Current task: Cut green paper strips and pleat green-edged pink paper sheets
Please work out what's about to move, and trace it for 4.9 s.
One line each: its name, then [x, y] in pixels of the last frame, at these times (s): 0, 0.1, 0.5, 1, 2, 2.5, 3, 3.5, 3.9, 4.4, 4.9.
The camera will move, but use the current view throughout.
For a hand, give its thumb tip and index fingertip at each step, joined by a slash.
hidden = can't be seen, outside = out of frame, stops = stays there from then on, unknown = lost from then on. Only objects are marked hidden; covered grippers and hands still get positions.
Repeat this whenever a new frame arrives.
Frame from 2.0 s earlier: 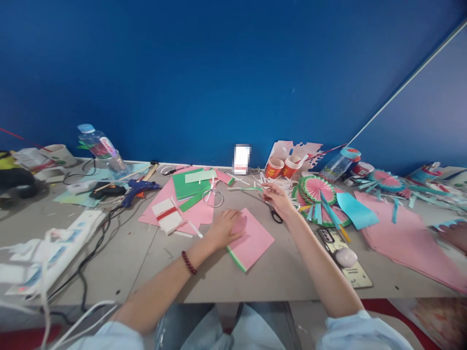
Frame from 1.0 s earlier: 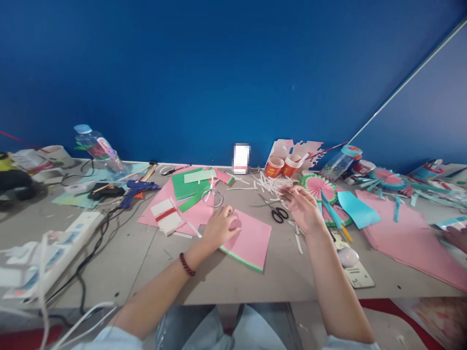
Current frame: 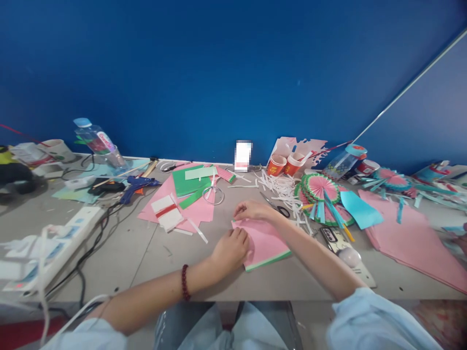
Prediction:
left hand: [249, 252]/[247, 239] [250, 251]/[247, 239] [250, 250]/[248, 240] [250, 250]/[248, 241] [251, 251]/[247, 239] [250, 250]/[246, 239] [238, 243]/[239, 234] stops
right hand: [236, 219]/[236, 219] [235, 220]/[235, 219] [235, 221]/[236, 221] [235, 221]/[235, 222] [235, 222]/[236, 221] [237, 222]/[236, 221] [235, 223]/[238, 219] [241, 219]/[241, 219] [246, 218]/[243, 217] stops

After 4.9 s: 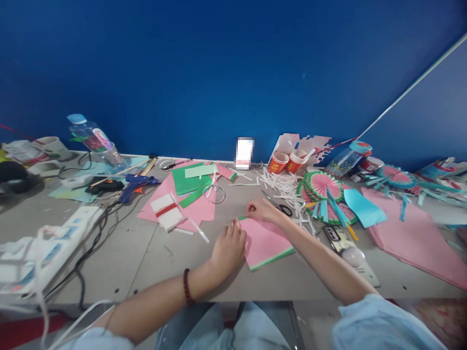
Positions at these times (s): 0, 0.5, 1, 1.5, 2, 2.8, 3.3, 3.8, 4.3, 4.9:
right hand: [248, 215]/[247, 215] [248, 215]/[247, 215] [248, 215]/[249, 215] [257, 211]/[256, 212] [260, 210]/[257, 210] [261, 211]/[259, 213] stops

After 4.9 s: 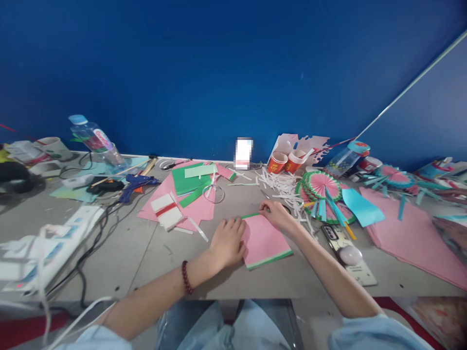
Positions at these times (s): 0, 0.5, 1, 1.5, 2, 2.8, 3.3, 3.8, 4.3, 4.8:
pink paper sheet with green edging: [262, 240] [263, 239] [262, 239] [262, 239] [262, 239] [262, 242] [255, 246] [254, 240] [254, 235] [254, 235]
dark green paper strip: [251, 215] [254, 213] [253, 214] [254, 213] [255, 213] [254, 214] [251, 217] [246, 211] [239, 215] [240, 214]
left hand: [244, 241]/[245, 225] [256, 231]/[252, 213] [253, 232]/[250, 215] [253, 232]/[250, 214] [252, 233]/[252, 213] [247, 219]/[248, 222] [247, 220]/[252, 215] [246, 216]/[246, 215] [243, 213]/[247, 213] [242, 213]/[248, 213]
right hand: [261, 212]/[260, 211] [264, 211]/[261, 211] [264, 211]/[261, 210] [266, 210]/[269, 210] [269, 204]/[269, 209] [265, 208]/[264, 213] [260, 211]/[256, 214] [261, 193]/[257, 193] [248, 185]/[246, 186] [245, 183]/[244, 184]

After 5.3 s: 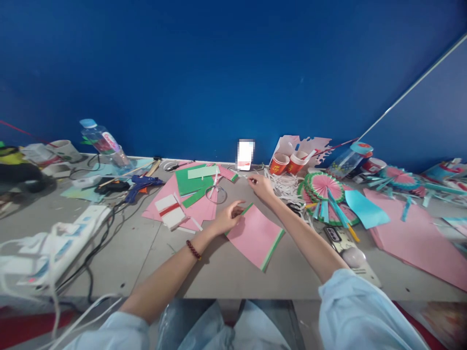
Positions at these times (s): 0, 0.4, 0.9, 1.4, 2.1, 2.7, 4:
pink paper sheet with green edging: [255, 235] [254, 236] [254, 236] [254, 236] [270, 238] stops
pale green paper strip: [249, 179] [256, 192] [255, 196] [249, 211] [253, 209] [250, 215] [250, 218]
left hand: [244, 218]/[246, 203] [245, 209]/[246, 207] [244, 212]/[243, 219] [245, 216]/[244, 221] [266, 263]/[275, 249] [256, 244]/[260, 234] [258, 244]/[258, 235]
right hand: [250, 181]/[247, 181] [256, 187]/[257, 188] [265, 193]/[266, 192] [252, 216]/[248, 218] [256, 212]/[256, 216] [255, 215]/[254, 220] [249, 214]/[251, 218]

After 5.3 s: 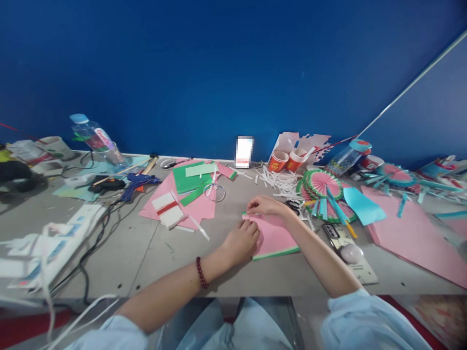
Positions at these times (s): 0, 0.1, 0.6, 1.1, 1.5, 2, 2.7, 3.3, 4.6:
left hand: [257, 241]/[257, 232] [257, 241]/[257, 233] [257, 241]/[258, 232] [256, 240]/[258, 232] [258, 241]/[256, 227] [258, 241]/[250, 223] [258, 242]/[250, 227] [258, 242]/[250, 227] [254, 233]/[249, 221]
right hand: [250, 214]/[249, 215] [249, 213]/[249, 216] [251, 215]/[248, 216] [250, 214]/[251, 216] [249, 214]/[252, 216] [250, 214]/[252, 216] [251, 213]/[251, 215] [260, 212]/[260, 214] [263, 212]/[262, 212]

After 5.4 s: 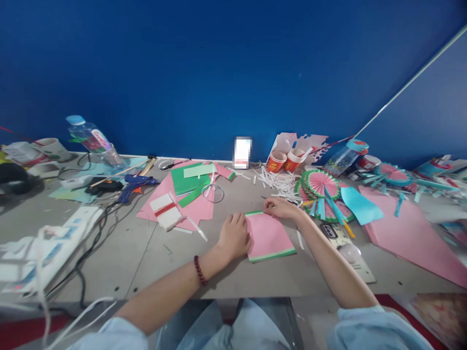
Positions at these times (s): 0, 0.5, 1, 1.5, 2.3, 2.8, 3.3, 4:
dark green paper strip: [253, 213] [250, 216] [254, 216] [255, 216] [256, 216] [257, 216] [256, 218] [249, 229]
pale green paper strip: [255, 214] [252, 216] [255, 217] [256, 217] [256, 217] [257, 217] [258, 219] [251, 230]
left hand: [250, 234]/[246, 225] [248, 238]/[256, 222] [257, 238]/[255, 223] [257, 239]/[255, 220] [256, 239]/[255, 221] [255, 238]/[256, 218] [255, 222]/[253, 221] [257, 221]/[254, 228]
right hand: [265, 211]/[266, 212] [263, 213]/[265, 214] [264, 212]/[263, 213] [266, 213]/[263, 216] [278, 211]/[274, 211] [272, 218]/[266, 213] [269, 210]/[267, 201] [270, 206]/[260, 204]

